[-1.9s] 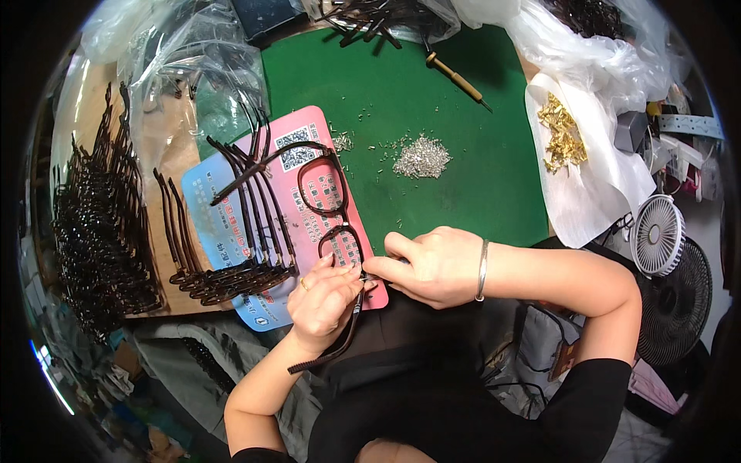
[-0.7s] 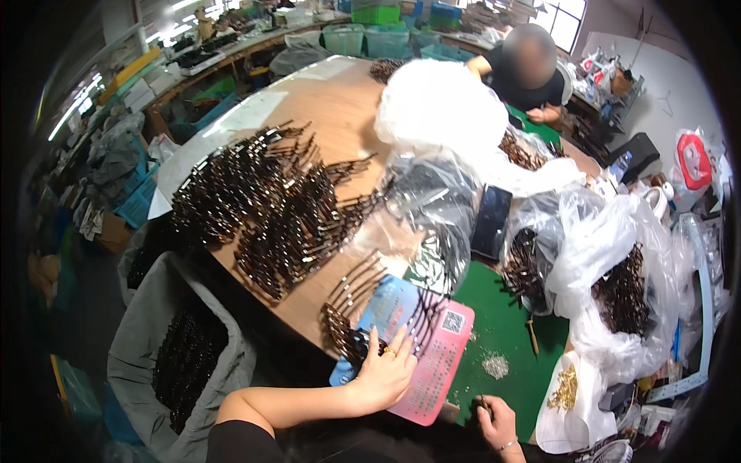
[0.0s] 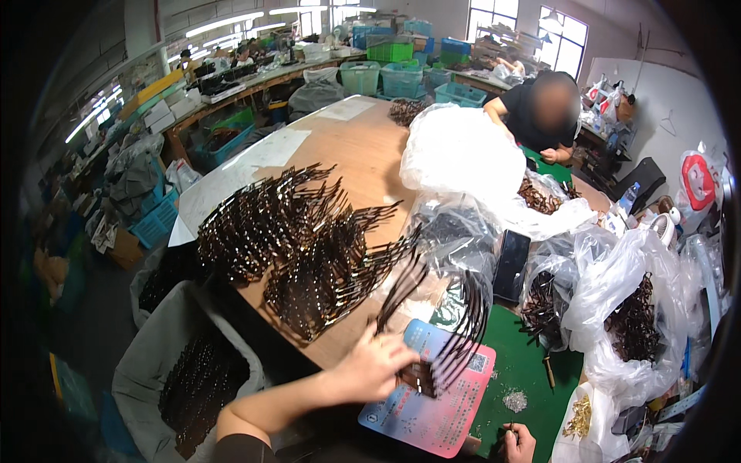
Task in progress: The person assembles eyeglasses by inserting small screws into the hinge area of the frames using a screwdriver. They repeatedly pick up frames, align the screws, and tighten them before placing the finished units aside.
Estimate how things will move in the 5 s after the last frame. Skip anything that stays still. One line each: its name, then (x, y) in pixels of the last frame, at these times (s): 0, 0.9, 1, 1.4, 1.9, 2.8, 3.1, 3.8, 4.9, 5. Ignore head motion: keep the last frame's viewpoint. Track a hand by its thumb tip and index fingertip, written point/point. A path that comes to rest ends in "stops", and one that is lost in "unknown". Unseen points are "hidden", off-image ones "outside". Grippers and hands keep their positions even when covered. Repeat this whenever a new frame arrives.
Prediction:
bunch of dark temple arms: hidden hidden hidden (440, 315) (448, 334) (457, 311) (460, 324) stops
dark temple arm: hidden hidden hidden hidden hidden hidden hidden (451, 401) (471, 431) (473, 430)
left hand: (391, 375)/(413, 357) (459, 288)/(465, 260) (479, 284)/(473, 253) (468, 281)/(462, 262) (462, 315)/(461, 300) (467, 339)/(469, 321) (451, 343)/(456, 337) (455, 407)/(455, 400) (466, 434)/(473, 430) (466, 435)/(475, 431)
right hand: (497, 430)/(496, 425) (500, 432)/(500, 425) (500, 434)/(500, 427) (503, 433)/(504, 425) (498, 441)/(501, 431) (506, 431)/(505, 426) (504, 432)/(504, 424) (566, 421)/(572, 422) (481, 432)/(483, 427) (483, 432)/(484, 427)

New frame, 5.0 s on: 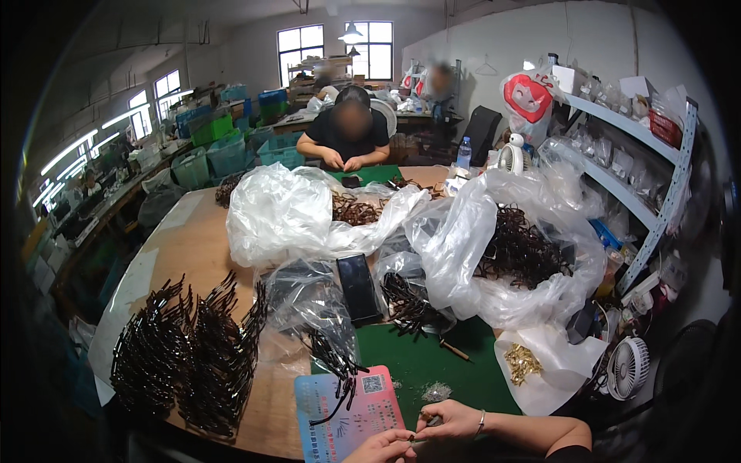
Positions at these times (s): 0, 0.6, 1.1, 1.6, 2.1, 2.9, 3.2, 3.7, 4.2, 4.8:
small brass-tipped screwdriver: (432, 420) (437, 433) (428, 435) (445, 414) hidden hidden hidden (419, 438) (410, 436) (440, 429)
dark temple arm: (409, 439) (417, 457) (414, 450) (411, 445) (409, 435) (393, 443) (394, 440) (404, 436) (397, 436) (404, 445)
left hand: (404, 445)/(412, 437) outside/(425, 457) (418, 453)/(425, 440) (402, 448)/(409, 438) (407, 439)/(411, 428) (390, 445)/(395, 433) (395, 444)/(398, 431) (400, 441)/(401, 428) (396, 439)/(397, 427) (402, 443)/(409, 440)
right hand: (417, 436)/(419, 430) (427, 453)/(424, 450) (413, 449)/(417, 437) (439, 430)/(446, 398) (453, 429)/(446, 411) (453, 427)/(442, 407) (447, 429)/(435, 413) (420, 442)/(405, 430) (410, 436)/(401, 438) (438, 439)/(433, 427)

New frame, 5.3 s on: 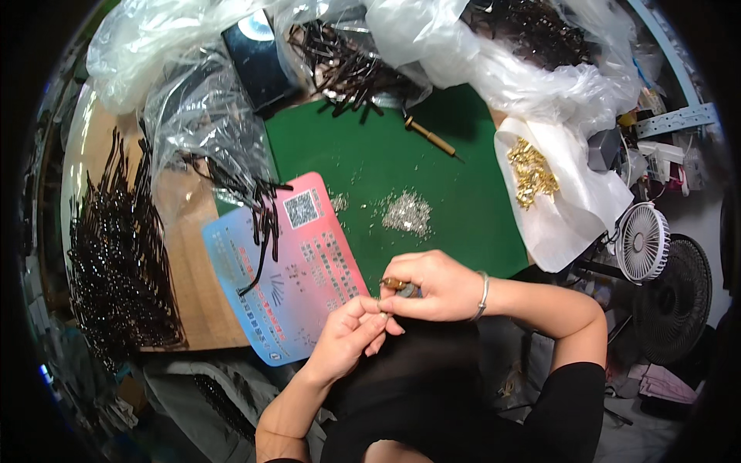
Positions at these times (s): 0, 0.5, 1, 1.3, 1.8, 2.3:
small brass-tipped screwdriver: (399, 286) (432, 283) (433, 278) hidden hidden hidden
dark temple arm: hidden hidden hidden (331, 251) (343, 316) (363, 310)
left hand: (380, 314)/(388, 310) (362, 206)/(354, 199) (333, 160)/(325, 142) (337, 318)/(324, 265) (333, 310)/(327, 298) (360, 318)/(370, 295)
right hand: (385, 307)/(392, 293) (417, 296)/(417, 277) (427, 295)/(426, 274) (516, 210)/(524, 208) (516, 207)/(523, 203) (502, 231)/(504, 227)

